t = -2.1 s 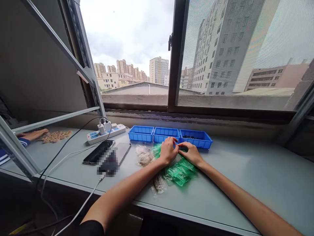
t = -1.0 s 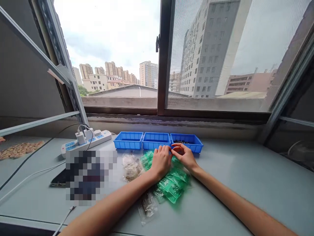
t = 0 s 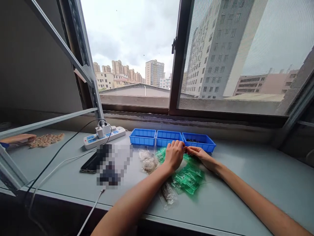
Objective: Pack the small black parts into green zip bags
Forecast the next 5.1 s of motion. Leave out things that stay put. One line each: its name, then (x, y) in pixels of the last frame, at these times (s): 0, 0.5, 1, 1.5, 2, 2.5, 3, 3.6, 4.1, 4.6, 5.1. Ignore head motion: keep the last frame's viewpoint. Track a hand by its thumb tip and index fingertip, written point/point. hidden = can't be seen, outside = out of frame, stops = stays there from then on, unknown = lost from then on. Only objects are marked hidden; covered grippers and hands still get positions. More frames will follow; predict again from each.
small black part: (185, 147) (188, 144) (198, 138) hidden hidden hidden hidden hidden hidden hidden hidden
small black part: hidden hidden hidden (179, 151) (186, 149) (188, 143) (189, 147) (202, 140) hidden hidden hidden
green zip bag: hidden hidden (193, 157) (193, 157) (193, 157) (193, 157) (193, 157) (193, 157) (193, 156) (189, 148) (188, 147)
left hand: (185, 147)/(184, 147) (180, 146)/(180, 144) (179, 150)/(177, 149) (179, 152)/(177, 151) (185, 150)/(183, 148) (187, 145)/(187, 144) (188, 148)/(187, 147) (181, 146)/(183, 143) (182, 149)/(183, 148) (184, 151)/(182, 150) (184, 147)/(185, 144)
right hand: (187, 149)/(185, 153) (189, 146)/(186, 144) (199, 139)/(196, 138) (201, 140)/(197, 137) (190, 146)/(185, 145) (189, 146)/(186, 143) (189, 147)/(187, 144) (203, 136)/(198, 139) (188, 155)/(192, 152) (188, 150)/(187, 147) (191, 146)/(190, 149)

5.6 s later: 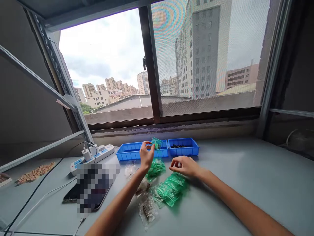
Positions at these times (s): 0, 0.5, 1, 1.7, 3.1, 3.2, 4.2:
green zip bag: hidden hidden (180, 170) (176, 158) (158, 143) (158, 145) hidden
left hand: (154, 144)/(152, 143) (159, 146)/(161, 143) (168, 151)/(168, 153) (172, 162)/(171, 163) (156, 145)/(157, 148) (155, 144)/(156, 148) (158, 151)/(159, 148)
right hand: (170, 168)/(173, 171) (172, 179)/(170, 169) (179, 181)/(173, 169) (174, 165)/(173, 158) (170, 159)/(167, 157) (169, 161)/(166, 159) (176, 197)/(164, 175)

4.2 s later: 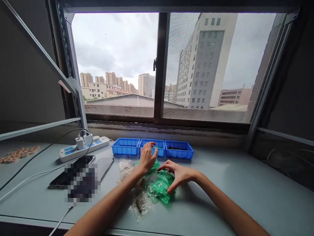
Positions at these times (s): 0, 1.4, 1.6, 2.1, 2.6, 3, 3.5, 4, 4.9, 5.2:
green zip bag: hidden (169, 169) (169, 167) (170, 156) (168, 159) (155, 138) (158, 146) hidden hidden hidden
green zip bag: hidden hidden hidden hidden hidden hidden hidden (162, 165) (167, 156) (169, 157)
left hand: (155, 148)/(156, 146) (160, 202)/(168, 161) (168, 190)/(170, 160) (166, 158)/(164, 157) (161, 156)/(165, 155) (152, 141)/(152, 141) (156, 144)/(158, 144) (158, 146)/(159, 147) (164, 155)/(166, 154) (164, 154)/(165, 154)
right hand: (169, 194)/(158, 172) (166, 178)/(165, 164) (166, 174)/(165, 160) (164, 162)/(167, 147) (170, 154)/(168, 157) (167, 158)/(165, 151) (163, 163)/(161, 162) (159, 167)/(162, 160) (168, 159)/(169, 155) (167, 160)/(168, 155)

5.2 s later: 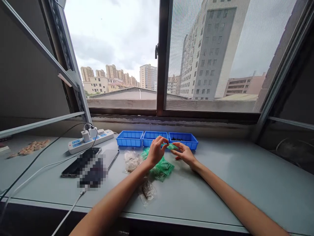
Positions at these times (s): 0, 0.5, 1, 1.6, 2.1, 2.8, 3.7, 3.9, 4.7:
green zip bag: (172, 147) (173, 146) (174, 144) (158, 132) (160, 138) (161, 138) hidden hidden hidden
green zip bag: hidden hidden hidden hidden (164, 164) (169, 149) (166, 138) (161, 137) (158, 134)
left hand: (167, 145)/(168, 145) (166, 147)/(169, 148) (168, 145)/(169, 145) (156, 133)/(154, 129) (162, 137)/(161, 137) (168, 151)/(168, 149) (164, 142)/(164, 136) (156, 136)/(158, 133) (156, 132)/(157, 131)
right hand: (170, 151)/(171, 146) (174, 146)/(174, 147) (177, 143)/(176, 142) (168, 151)/(167, 148) (165, 169)/(161, 157) (171, 150)/(173, 149) (173, 143)/(171, 145) stops

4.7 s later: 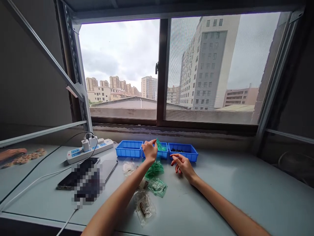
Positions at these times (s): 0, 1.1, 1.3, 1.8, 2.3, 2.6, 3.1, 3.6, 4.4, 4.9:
green zip bag: hidden (157, 166) (159, 169) (165, 162) (170, 158) (169, 155) (145, 141) (146, 146) hidden hidden
left hand: (156, 142)/(158, 141) (159, 170)/(156, 161) (164, 169)/(164, 160) (168, 156)/(165, 153) (166, 158)/(166, 159) (166, 158)/(164, 159) (145, 144)/(142, 140) (147, 145)/(149, 145) (150, 146)/(152, 149) (151, 147)/(151, 151)
right hand: (172, 156)/(170, 157) (172, 160)/(171, 163) (169, 161)/(169, 164) (163, 166)/(167, 163) (176, 157)/(173, 164) (170, 158)/(171, 157) (169, 159)/(167, 156) (165, 164)/(163, 162) (164, 169)/(162, 169) (164, 170)/(162, 170)

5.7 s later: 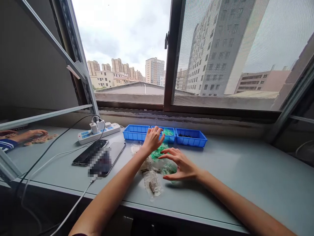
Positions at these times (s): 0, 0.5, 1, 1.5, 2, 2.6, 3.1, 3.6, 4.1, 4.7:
green zip bag: (169, 170) (169, 170) (169, 170) (174, 157) (180, 142) (180, 141) (157, 124) (155, 131) (156, 132) (159, 133)
left hand: (164, 134)/(163, 133) (162, 133)/(161, 139) (163, 132)/(160, 135) (172, 145)/(168, 150) (175, 146)/(171, 144) (174, 141)/(175, 140) (156, 127)/(156, 128) (152, 130)/(153, 130) (153, 130)/(155, 130) (159, 134)/(157, 138)
right hand: (163, 177)/(158, 161) (164, 167)/(159, 158) (163, 181)/(158, 160) (171, 161)/(174, 149) (176, 144)/(176, 141) (182, 139)/(178, 140) (179, 140)/(177, 139) (177, 144)/(175, 144) (177, 147)/(174, 146) (174, 150)/(171, 149)

